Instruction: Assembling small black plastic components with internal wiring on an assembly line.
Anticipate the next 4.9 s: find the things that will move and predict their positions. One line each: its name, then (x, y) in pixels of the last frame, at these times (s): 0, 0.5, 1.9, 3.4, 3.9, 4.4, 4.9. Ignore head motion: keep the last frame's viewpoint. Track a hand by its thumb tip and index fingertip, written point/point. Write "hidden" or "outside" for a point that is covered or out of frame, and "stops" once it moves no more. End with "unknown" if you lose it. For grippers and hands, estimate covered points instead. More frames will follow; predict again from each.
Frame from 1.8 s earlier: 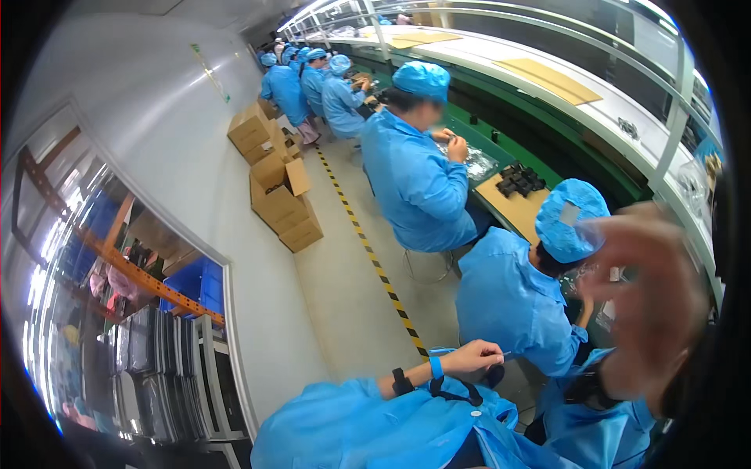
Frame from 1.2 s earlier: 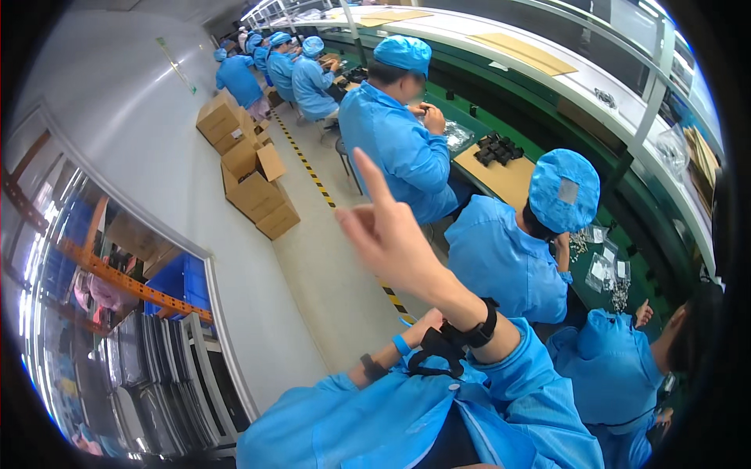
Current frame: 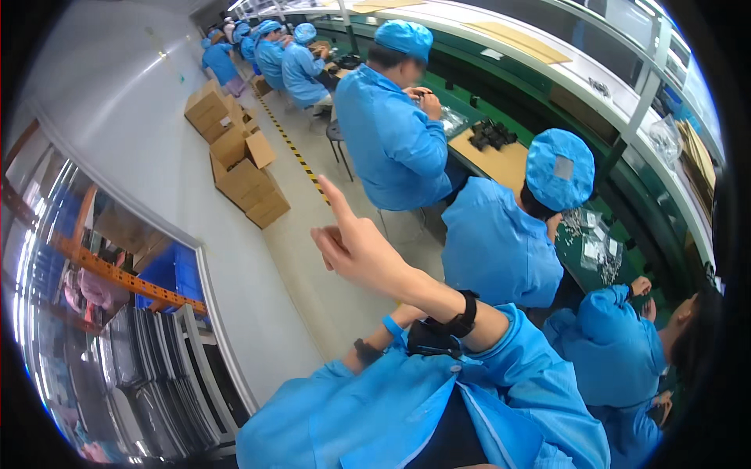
blue grounding cord with metal clip: hidden (442, 310) (507, 332) (548, 343) (557, 345) (553, 341) (550, 355)
left hand: (429, 302)/(433, 282) (447, 298)/(450, 302) (508, 333)/(505, 337) (551, 344)/(547, 348) (558, 344)/(553, 348) (554, 344)/(550, 348) (550, 355)/(544, 359)
right hand: (320, 236)/(334, 180) (483, 253)/(492, 228) (611, 357)/(617, 351) (604, 386)/(610, 373) (622, 378)/(630, 363) (616, 372)/(624, 360) (575, 363)/(576, 354)

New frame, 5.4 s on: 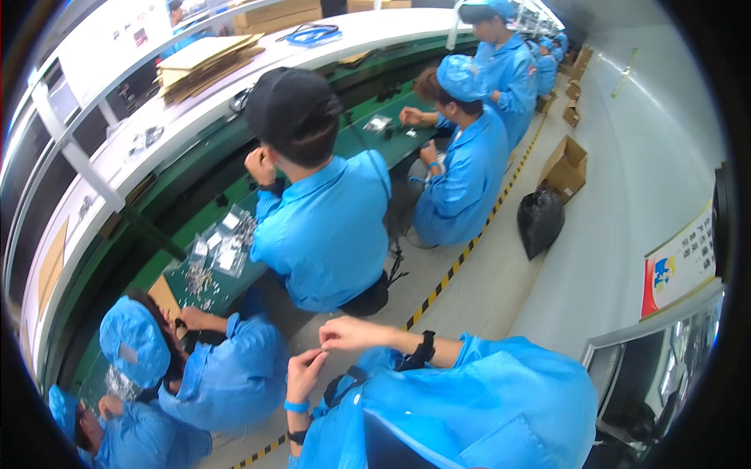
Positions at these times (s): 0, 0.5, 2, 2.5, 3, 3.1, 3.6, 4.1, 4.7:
right hand: (325, 348)/(327, 344) (303, 338)/(298, 327) (323, 345)/(329, 344) (324, 350)/(329, 348) (425, 186)/(427, 180) (453, 177)/(453, 179) (341, 342)/(342, 345) (322, 354)/(329, 356) (315, 355)/(315, 353)

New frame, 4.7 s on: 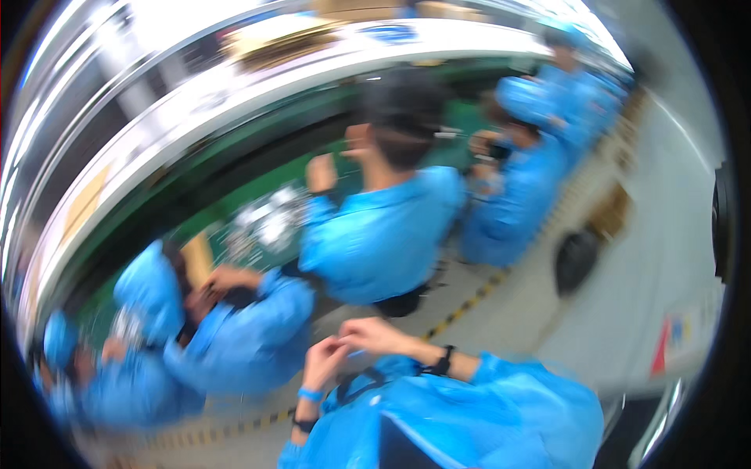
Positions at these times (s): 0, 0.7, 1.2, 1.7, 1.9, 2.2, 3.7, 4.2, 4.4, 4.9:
blue grounding cord with metal clip: (344, 342) (303, 374) (294, 395) (293, 395) (273, 416) (254, 449) (266, 422) (267, 420) (283, 438) (295, 393)
left hand: (351, 344)/(351, 345) (305, 373)/(306, 376) (233, 412)/(205, 392) (150, 423)/(116, 421) (113, 437)/(94, 437) (111, 438)/(92, 435) (147, 419)/(137, 413) (147, 411)/(141, 409) (236, 351)/(244, 341) (244, 371)/(251, 356)
right hand: (347, 339)/(347, 337) (301, 370)/(303, 367) (285, 381)/(288, 380) (294, 382)/(296, 382) (271, 402)/(274, 402) (251, 431)/(253, 430) (267, 407)/(268, 405) (270, 408)/(270, 406) (281, 430)/(282, 426) (296, 381)/(298, 380)

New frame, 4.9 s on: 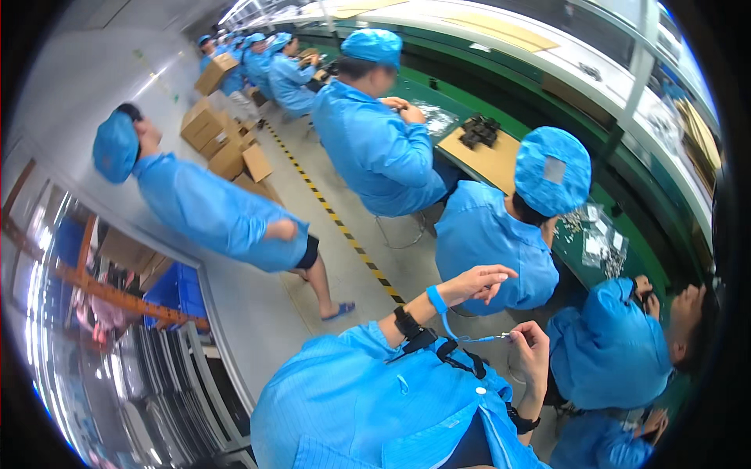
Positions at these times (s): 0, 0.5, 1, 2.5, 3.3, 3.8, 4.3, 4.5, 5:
blue grounding cord with metal clip: (498, 337) (458, 306) (381, 260) (293, 135) (302, 117) (320, 121) hidden hidden hidden
left hand: (505, 281)/(516, 281) (461, 312)/(461, 314) (381, 269)/(384, 267) (292, 137)/(296, 141) (301, 118)/(302, 123) (319, 120)/(319, 124) (304, 130)/(305, 131) (324, 133)/(325, 134) (339, 121)/(340, 123)
right hand: (513, 334)/(514, 336) (465, 307)/(466, 303) (385, 259)/(383, 256) (292, 130)/(296, 131) (300, 116)/(302, 121) (320, 120)/(320, 123) (347, 134)/(345, 136) (353, 133)/(352, 134) (360, 118)/(361, 117)

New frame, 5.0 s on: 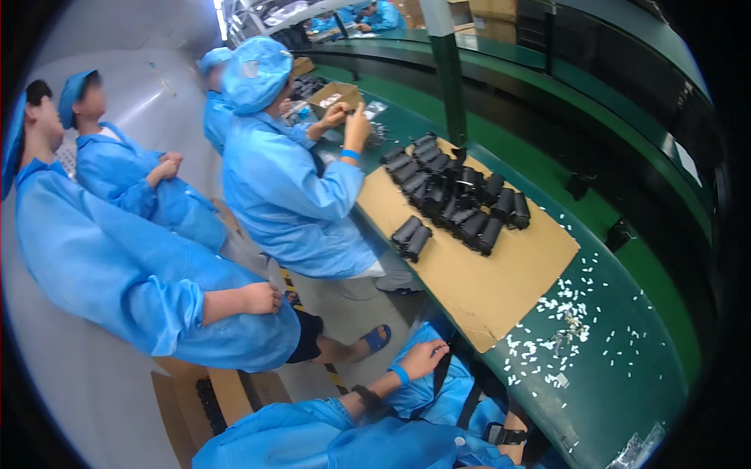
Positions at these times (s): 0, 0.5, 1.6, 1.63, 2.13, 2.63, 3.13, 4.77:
left hand: (445, 350)/(443, 348) (443, 361)/(448, 365) (492, 400)/(494, 409) (492, 399)/(495, 407) (490, 397)/(493, 405) (492, 389)/(496, 393) (425, 321)/(432, 317) unknown
right hand: (506, 358)/(504, 346) (510, 374)/(515, 356) (525, 408)/(525, 400) (524, 408)/(524, 400) (521, 412)/(520, 405) (510, 401)/(507, 395) (196, 195)/(192, 152) unknown

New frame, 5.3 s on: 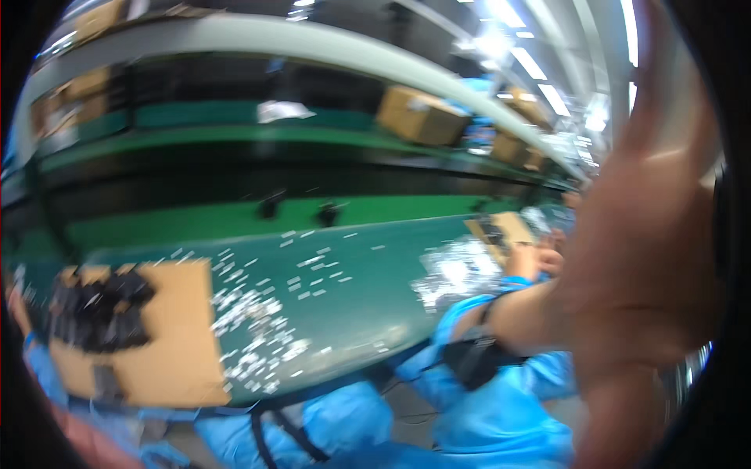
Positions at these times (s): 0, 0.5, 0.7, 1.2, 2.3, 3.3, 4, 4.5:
small metal spring with white sleeve: hidden hidden hidden hidden hidden hidden (270, 361) (270, 345)
left hand: (359, 370)/(250, 344) (397, 395)/(344, 360) (377, 397)/(334, 366) (337, 410)/(315, 386) (279, 396)/(277, 382) (239, 391)/(241, 389) (254, 362)/(250, 350) (260, 371)/(261, 361)

